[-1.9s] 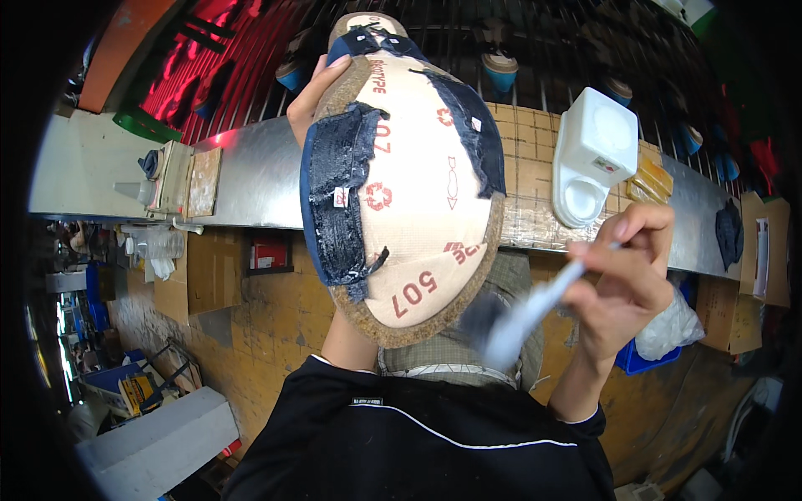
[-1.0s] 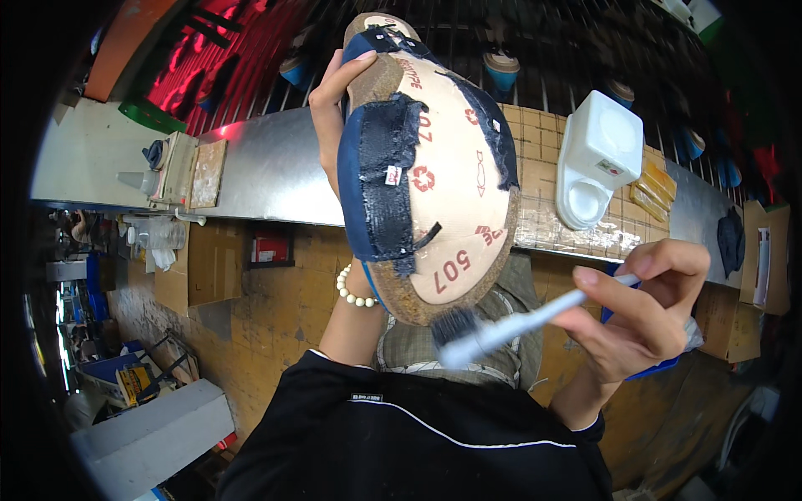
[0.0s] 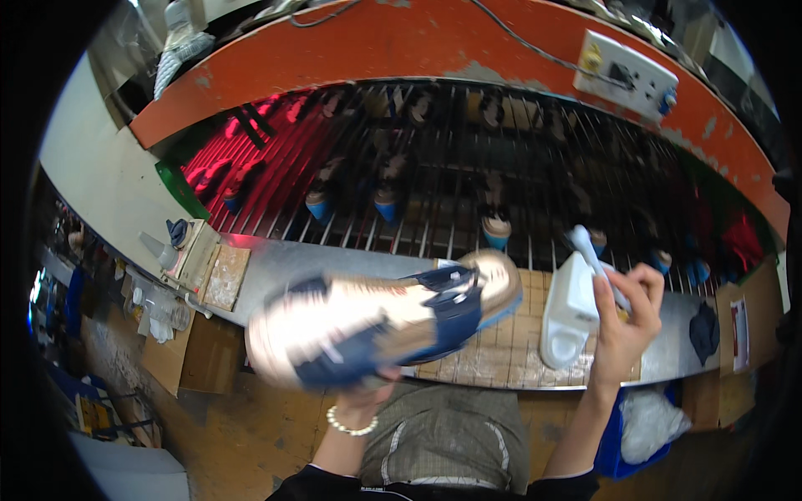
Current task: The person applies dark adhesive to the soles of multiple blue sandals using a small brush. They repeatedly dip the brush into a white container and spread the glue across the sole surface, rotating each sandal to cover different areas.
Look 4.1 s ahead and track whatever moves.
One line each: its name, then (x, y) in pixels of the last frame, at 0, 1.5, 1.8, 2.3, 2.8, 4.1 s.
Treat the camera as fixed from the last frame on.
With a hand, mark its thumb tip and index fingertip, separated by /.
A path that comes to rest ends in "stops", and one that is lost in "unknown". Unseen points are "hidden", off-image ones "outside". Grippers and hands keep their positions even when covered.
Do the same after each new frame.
small white glue brush: (598, 267) (552, 297) (556, 304) (621, 327) (588, 350) (530, 363)
blue sandal with cork sole: (382, 319) (280, 173) (276, 188) stops
blue sandal with cork sole: (323, 188) (323, 188) (325, 190) (259, 196) (351, 312) (476, 364)
left hand: (390, 373)/(370, 299) (252, 190)/(256, 185) (330, 210)/(316, 189) (226, 229)/(253, 203) (276, 269)/(345, 242) (442, 452)/(476, 348)
right hand: (591, 281)/(604, 270) (543, 307)/(554, 295) (546, 316)/(557, 302) (627, 347)/(626, 344) (597, 367)/(606, 361) (537, 386)/(576, 345)

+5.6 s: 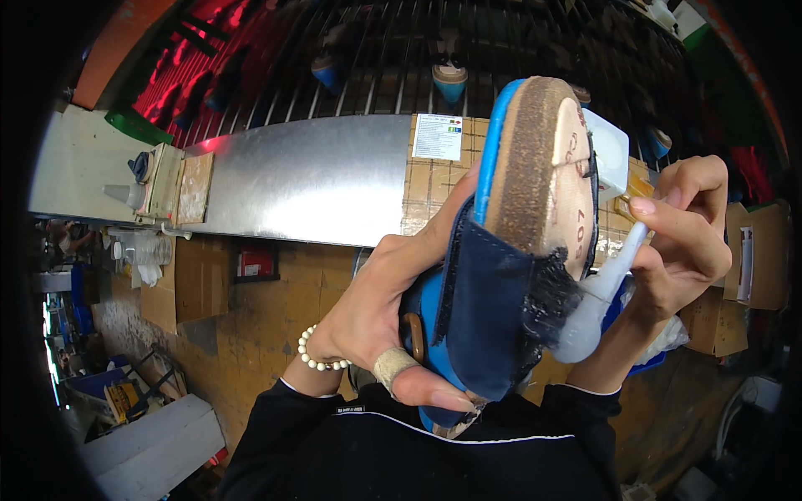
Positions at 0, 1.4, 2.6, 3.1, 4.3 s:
small white glue brush: (610, 278) (593, 339) (577, 308) (573, 358) (574, 298)
blue sandal with cork sole: (508, 257) (515, 276) (478, 244) (452, 239) (335, 185)
left hand: (460, 425)/(487, 170) (434, 423)/(500, 220) (404, 181)/(397, 127) (336, 181)/(359, 135) (244, 309)/(171, 196)
right hand: (609, 279)/(633, 196) (597, 305)/(635, 236) (579, 308)/(608, 234) (578, 349)/(597, 277) (571, 321)/(616, 254)

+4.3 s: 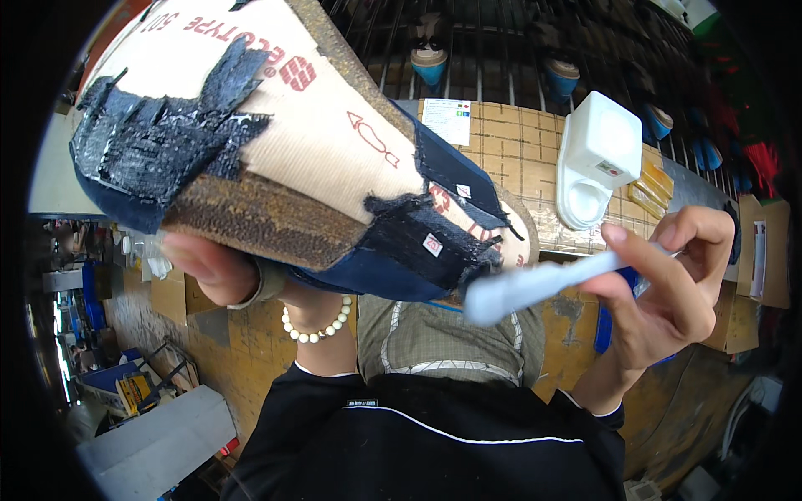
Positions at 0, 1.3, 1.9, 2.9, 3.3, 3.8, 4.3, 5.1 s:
small white glue brush: (558, 276) (554, 320) (547, 289) (632, 220) (588, 183) (652, 114) (659, 207) (587, 198)
blue sandal with cork sole: (307, 169) (392, 199) (385, 168) (378, 159) (439, 155) (472, 195) (502, 209) (427, 181)
left hand: (221, 287)/(161, 190) (273, 142)/(350, 89) (256, 126)/(318, 85) (351, 129)/(273, 111) (392, 205)/(321, 29) (466, 294)/(382, 74) (450, 296)/(352, 43) (364, 135)/(258, 8)
right hand: (557, 301)/(603, 227) (536, 316)/(557, 246) (551, 299)/(579, 249) (636, 232)/(635, 225) (582, 228)/(649, 155) (679, 170)/(717, 128) (654, 221)/(691, 139) (603, 233)/(642, 169)

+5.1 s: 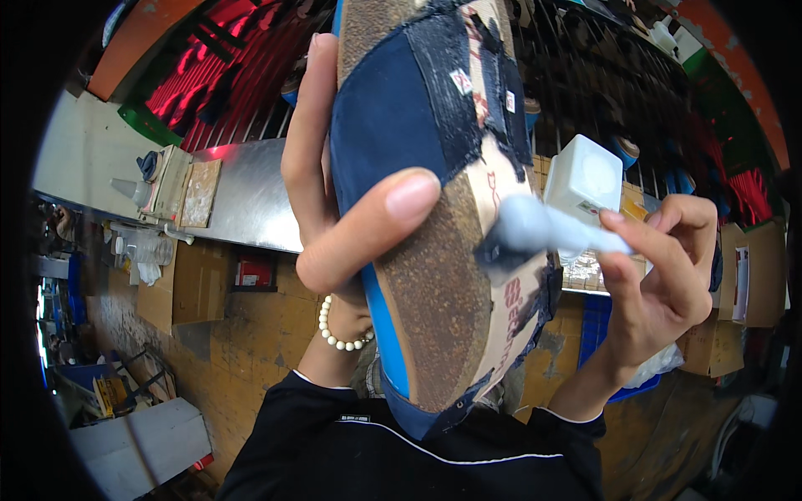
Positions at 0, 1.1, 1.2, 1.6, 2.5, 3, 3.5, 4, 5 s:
small white glue brush: (566, 233) (563, 326) (572, 231) (539, 252) (554, 349) (550, 287) (528, 315) (519, 331) (526, 297)
blue sandal with cork sole: (439, 213) (446, 225) (441, 223) (435, 213) (458, 240) (399, 199) (395, 204) (408, 222) (421, 218)
left hand: (401, 172)/(306, 38) (429, 172)/(293, 60) (424, 166)/(292, 63) (421, 163)/(293, 70) (463, 176)/(363, 86) (392, 131)/(305, 91) (397, 135)/(327, 90) (437, 154)/(371, 93) (449, 174)/(378, 107)
right hand: (579, 262)/(615, 209) (553, 295)/(599, 230) (554, 269)/(595, 218) (554, 285)/(592, 234) (549, 332)/(587, 269) (545, 319)/(592, 266) (523, 331)/(565, 280) (519, 331)/(554, 285) (538, 307)/(566, 268)

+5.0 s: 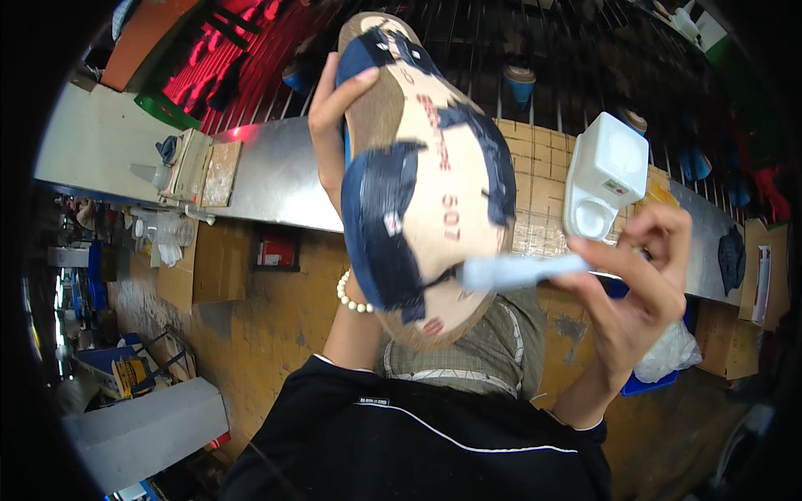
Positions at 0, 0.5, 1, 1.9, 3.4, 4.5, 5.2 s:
small white glue brush: (536, 268) (592, 51) (541, 124) (493, 157) (614, 239) (611, 246) (590, 163)
blue sandal with cork sole: (424, 182) (381, 197) (241, 151) (270, 74) hidden (244, 74) (244, 74)
blue sandal with cork sole: (298, 69) (298, 69) (298, 69) (298, 69) (233, 163) (419, 175) (498, 204)
left hand: (452, 136)/(376, 72) (448, 212)/(375, 142) (243, 174)/(274, 144) (248, 91)/(253, 86) (212, 155)/(260, 98) (356, 226)/(439, 158) (448, 395)/(502, 186)
right hand: (549, 279)/(578, 237) (603, 93)/(617, 82) (541, 147)/(545, 141) (486, 170)/(494, 154) (623, 252)/(632, 247) (617, 255)/(637, 223) (615, 206)/(657, 168)

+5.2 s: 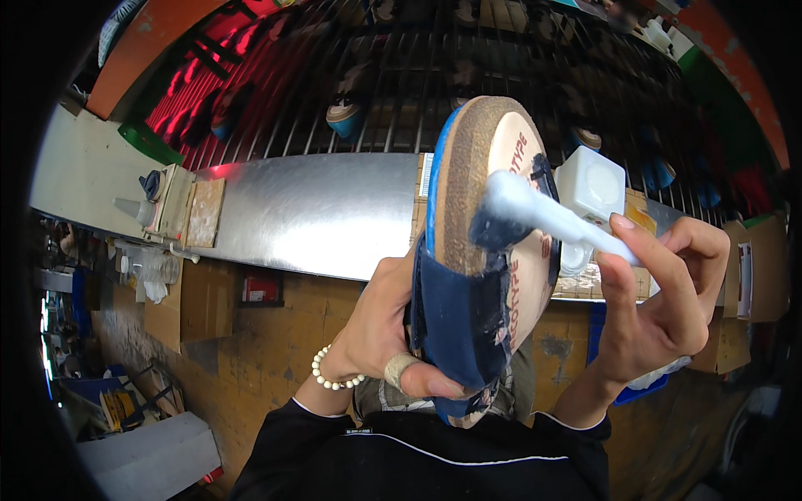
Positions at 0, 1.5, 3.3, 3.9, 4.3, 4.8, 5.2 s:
small white glue brush: (564, 223) (587, 343) (564, 352) (607, 264) (598, 278) (566, 316) (563, 358)
blue sandal with cork sole: (482, 263) (511, 291) (474, 284) (320, 259) (335, 221) (353, 214) (363, 213)
left hand: (452, 429)/(485, 243) (469, 452)/(515, 254) (379, 240)/(473, 194) (276, 185)/(399, 171) (241, 203)/(309, 145) (328, 283)/(262, 211) (267, 238)/(253, 172)
right hand: (586, 260)/(625, 222) (589, 337)/(613, 255) (568, 355)/(589, 286) (618, 276)/(631, 269) (608, 289)/(615, 283) (567, 345)/(607, 283) (555, 363)/(586, 303)

